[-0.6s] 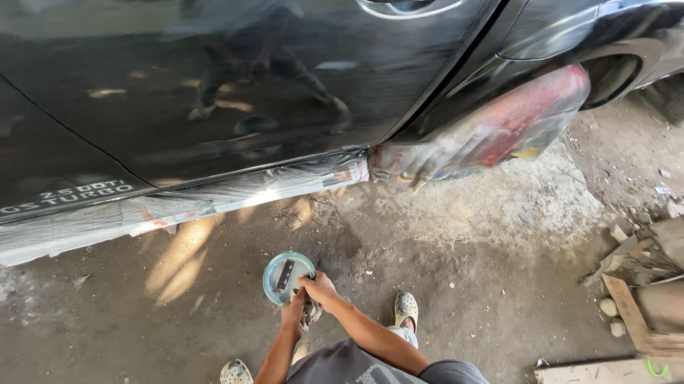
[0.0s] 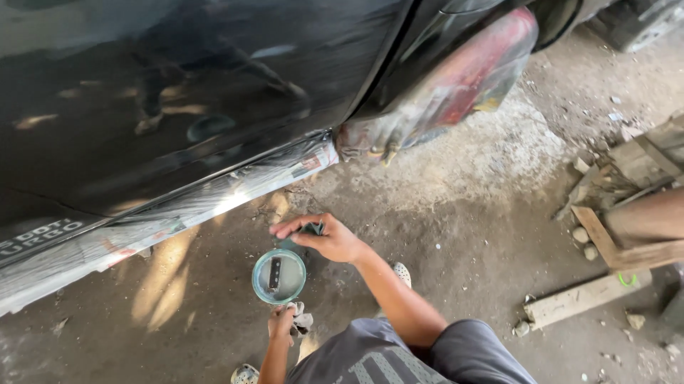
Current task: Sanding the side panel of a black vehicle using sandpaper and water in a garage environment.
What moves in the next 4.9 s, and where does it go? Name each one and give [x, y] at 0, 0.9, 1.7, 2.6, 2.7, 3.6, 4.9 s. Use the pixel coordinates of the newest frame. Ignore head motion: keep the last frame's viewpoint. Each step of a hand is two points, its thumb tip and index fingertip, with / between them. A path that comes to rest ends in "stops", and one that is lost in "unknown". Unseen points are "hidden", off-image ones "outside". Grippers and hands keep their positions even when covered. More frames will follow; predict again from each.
dark green sandpaper: [311, 228] [422, 216] [418, 152] outside outside [416, 2] outside
crumpled white rag: [300, 320] [370, 257] [333, 175] [345, 142] stops
left hand: [295, 304]/[284, 303] [360, 248]/[357, 246] [330, 161]/[335, 167] [346, 130]/[350, 136] stops
right hand: [298, 236]/[285, 232] [415, 210]/[413, 213] [421, 146]/[419, 148] outside outside outside [421, 1]/outside

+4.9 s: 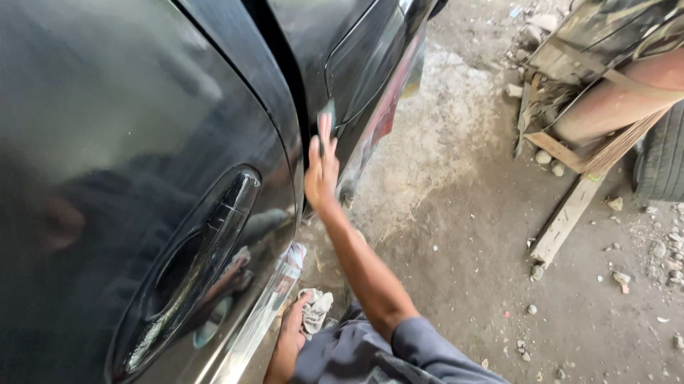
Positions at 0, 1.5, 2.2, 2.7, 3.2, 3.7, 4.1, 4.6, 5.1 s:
dark green sandpaper: [326, 123] [322, 135] [322, 149] [326, 130] [329, 96] [329, 87] [328, 121] [337, 126] [326, 189]
crumpled white rag: [315, 309] [312, 310] [315, 305] [318, 311] [318, 313] [322, 329] [317, 331] stops
left hand: [308, 296]/[316, 295] [305, 291]/[314, 291] [309, 294]/[317, 292] [310, 292]/[319, 292] [310, 297]/[318, 295] [315, 312]/[324, 310] [313, 315]/[322, 313] [314, 318]/[322, 316] [309, 322]/[314, 316]
right hand: [316, 145]/[324, 122] [312, 151]/[319, 127] [317, 156]/[322, 130] [314, 142]/[322, 114] [319, 133]/[328, 102] [315, 132]/[325, 95] [313, 161]/[322, 130] [325, 163]/[333, 136] [320, 198]/[331, 175]

